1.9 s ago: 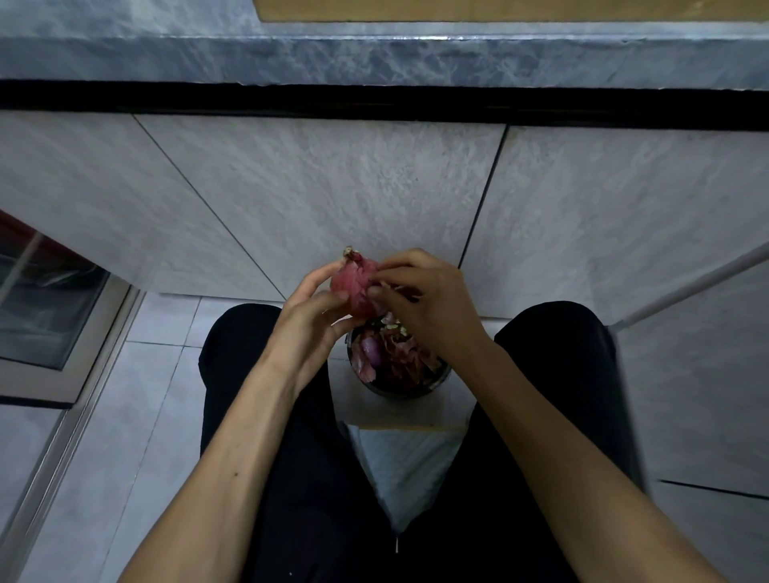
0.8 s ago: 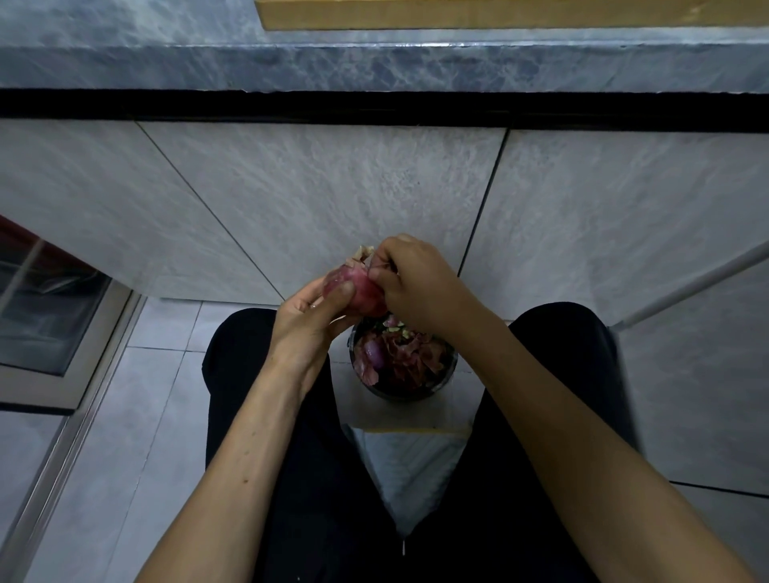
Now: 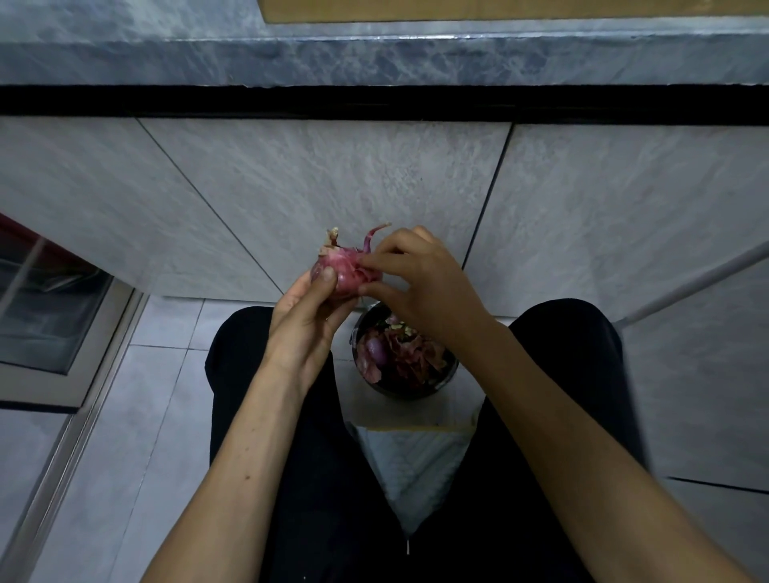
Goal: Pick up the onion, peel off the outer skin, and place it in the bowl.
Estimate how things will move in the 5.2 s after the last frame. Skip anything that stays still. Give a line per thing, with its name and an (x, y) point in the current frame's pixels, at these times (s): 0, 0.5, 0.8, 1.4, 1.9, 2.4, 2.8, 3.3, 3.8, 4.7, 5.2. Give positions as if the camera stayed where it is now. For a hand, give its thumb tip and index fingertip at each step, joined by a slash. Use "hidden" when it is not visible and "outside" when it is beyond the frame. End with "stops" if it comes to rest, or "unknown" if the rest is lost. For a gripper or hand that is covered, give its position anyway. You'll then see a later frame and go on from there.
small red onion with twin stems: (346, 272) (345, 270) (344, 262) (364, 276) (351, 285) (356, 285) (344, 281) (344, 286) (355, 289) (353, 267) (358, 272)
left hand: (332, 270)/(346, 262) (331, 266)/(350, 264) (338, 264)/(344, 257) (369, 289)/(371, 277) (357, 294)/(367, 278) (355, 283)/(367, 271) (340, 273)/(354, 269) (340, 278)/(349, 276) (338, 264)/(364, 270) (358, 300)/(335, 261) (364, 307)/(341, 264)
right hand: (361, 282)/(361, 260) (378, 275)/(377, 272) (386, 280)/(387, 287) (389, 279)/(388, 276) (382, 278)/(384, 278) (391, 284)/(386, 279) (422, 271)/(415, 282) (413, 312)/(426, 319) (365, 305)/(369, 263) (372, 281)/(379, 294) (380, 295)/(387, 304)

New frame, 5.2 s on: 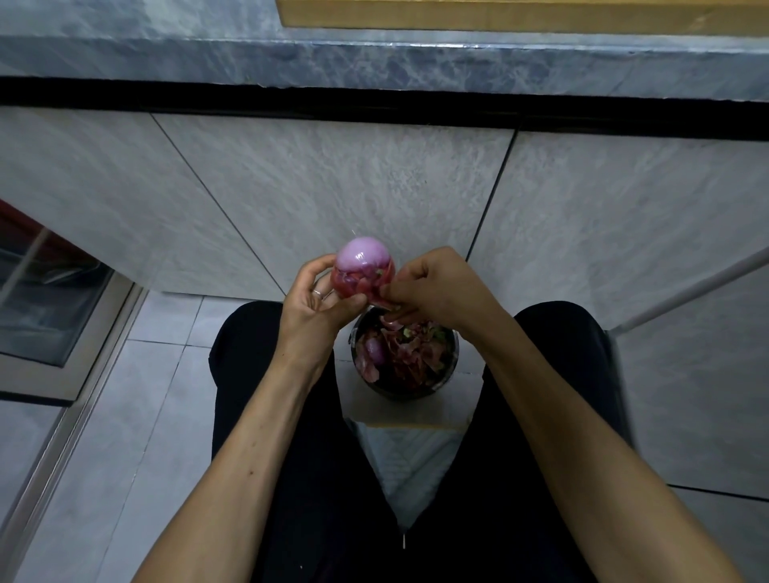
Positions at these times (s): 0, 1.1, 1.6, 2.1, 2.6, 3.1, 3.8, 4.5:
small red onion with twin stems: (363, 269) (368, 268) (376, 275) (377, 274) (377, 273) (374, 271) (371, 288) (363, 290)
left hand: (367, 303)/(346, 261) (367, 298)/(354, 265) (377, 304)/(359, 267) (385, 301)/(370, 269) (374, 297)/(386, 269) (367, 294)/(369, 274) (379, 297)/(375, 277) (366, 289)/(367, 283)
right hand: (383, 292)/(389, 301) (390, 287)/(384, 299) (397, 306)/(393, 314) (404, 302)/(413, 317) (407, 298)/(407, 310) (391, 275)/(411, 296) (413, 267)/(431, 282) (410, 278)/(423, 287)

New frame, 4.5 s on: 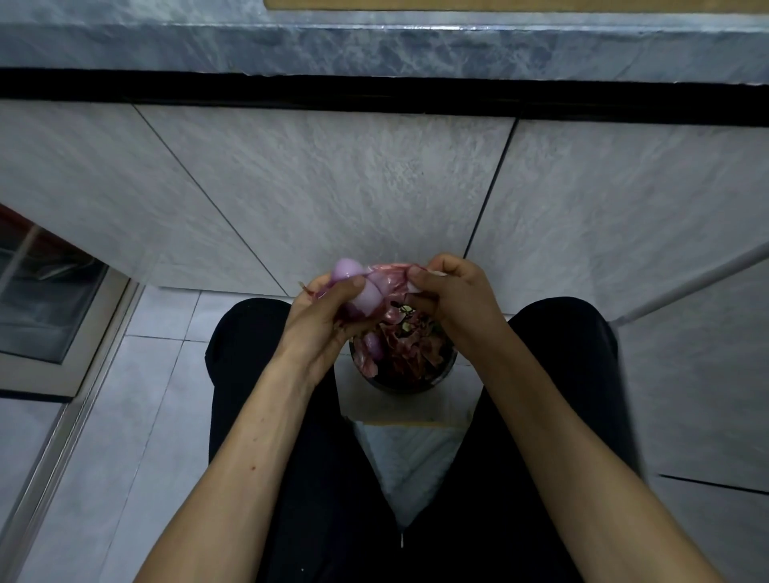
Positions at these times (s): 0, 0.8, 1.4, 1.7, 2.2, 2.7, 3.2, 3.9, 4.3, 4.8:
small red onion with twin stems: (358, 287) (372, 310) (363, 297) (356, 295) (357, 296) (350, 286) (361, 265) (361, 286) (369, 278) (363, 255)
left hand: (362, 286)/(363, 279) (392, 312)/(377, 301) (367, 287)/(367, 291) (358, 284)/(362, 287) (361, 283)/(363, 288) (339, 260)/(355, 267) (342, 270)/(357, 272) (348, 252)/(367, 267) (360, 246)/(388, 273) (348, 259)/(368, 254)
right hand: (407, 274)/(420, 284) (419, 269)/(436, 286) (422, 283)/(428, 291) (415, 297)/(423, 312) (406, 305)/(429, 317) (404, 290)/(405, 289) (390, 263)/(387, 241) (381, 260)/(388, 267) (405, 261)/(403, 267) (395, 253)/(396, 238)

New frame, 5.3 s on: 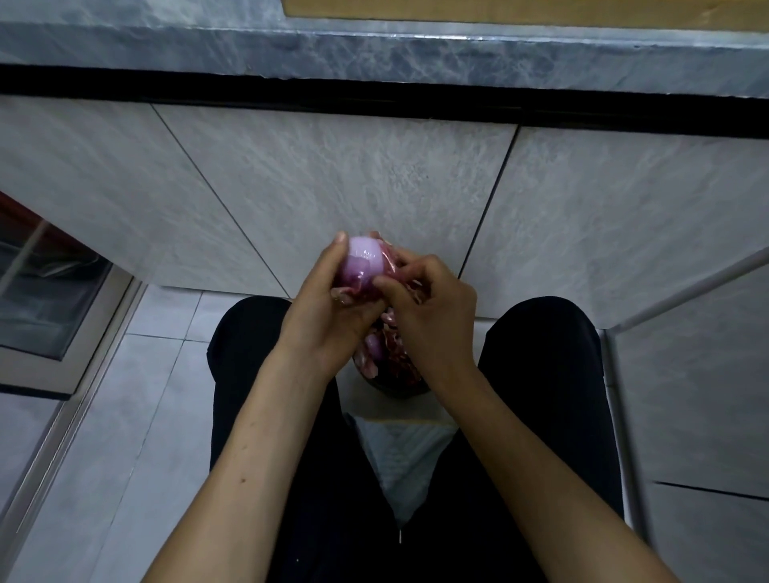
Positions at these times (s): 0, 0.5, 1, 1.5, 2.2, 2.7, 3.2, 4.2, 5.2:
small red onion with twin stems: (365, 266) (363, 278) (368, 283) (376, 295) (357, 290) (357, 287) (378, 284) (367, 274) (363, 271)
left hand: (351, 236)/(382, 247) (360, 258)/(368, 256) (375, 277)/(377, 272) (371, 303)/(384, 278) (352, 287)/(370, 276) (350, 276)/(359, 277) (353, 261)/(398, 303) (369, 279)/(364, 266) (362, 273)/(361, 260)
right hand: (379, 277)/(395, 282) (402, 266)/(423, 281) (389, 293)/(394, 270) (419, 272)/(414, 273) (422, 296)/(435, 304) (416, 290)/(409, 285) (388, 299)/(393, 261) (395, 273)/(391, 256) (384, 263)/(391, 250)

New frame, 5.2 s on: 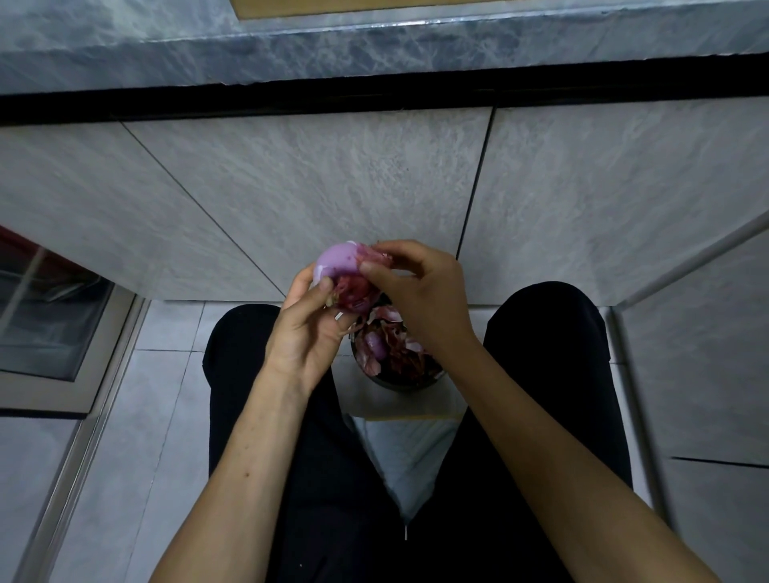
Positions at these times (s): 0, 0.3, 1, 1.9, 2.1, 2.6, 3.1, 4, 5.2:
small red onion with twin stems: (345, 273) (344, 274) (355, 283) (358, 280) (363, 281) (370, 281) (368, 278) (355, 298) (352, 302)
left hand: (341, 276)/(344, 261) (344, 286)/(337, 264) (360, 301)/(342, 272) (358, 293)/(348, 270) (363, 297)/(351, 270) (362, 288)/(363, 267) (349, 278)/(365, 273) (360, 291)/(364, 281) (348, 276)/(372, 281)
right hand: (365, 263)/(373, 248) (359, 264)/(368, 258) (387, 276)/(397, 292) (390, 263)/(391, 258) (386, 272)/(388, 264) (414, 255)/(406, 260) (399, 261)/(392, 263) (390, 264)/(386, 277) (376, 285)/(364, 288)

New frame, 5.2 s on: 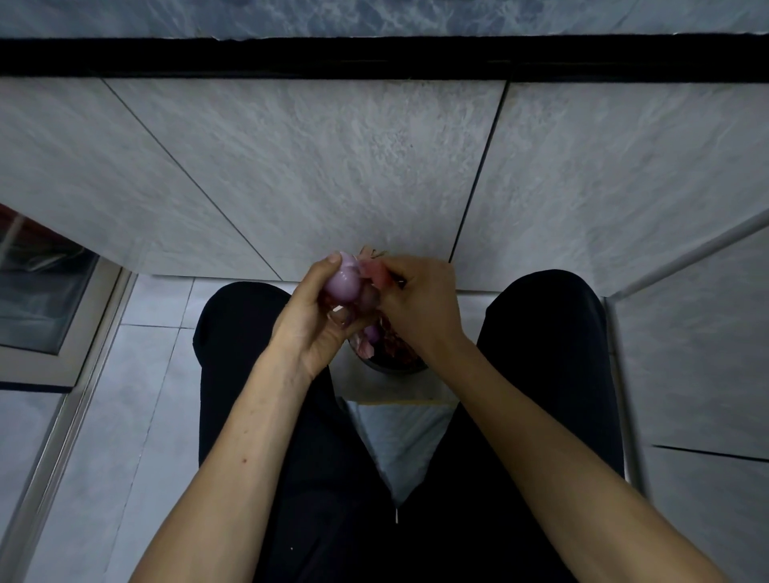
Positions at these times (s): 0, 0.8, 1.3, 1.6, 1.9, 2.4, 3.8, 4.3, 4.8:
small red onion with twin stems: (350, 284) (339, 280) (335, 272) (352, 270) (367, 266) (368, 256) (365, 240) (355, 238) (303, 150)
left hand: (346, 257)/(371, 263) (328, 255)/(341, 253) (308, 239)/(353, 245) (319, 235)/(370, 245) (345, 236)/(377, 264) (371, 249)/(362, 243) (342, 242)/(340, 218) (345, 239)/(334, 215) (281, 153)/(282, 128)
right hand: (375, 267)/(362, 270) (407, 248)/(418, 280) (398, 260)/(398, 261) (362, 294)/(365, 250) (376, 282)/(376, 251) (381, 268)/(378, 248) (381, 228)/(388, 216) (390, 226)/(397, 195) (398, 144)/(392, 143)

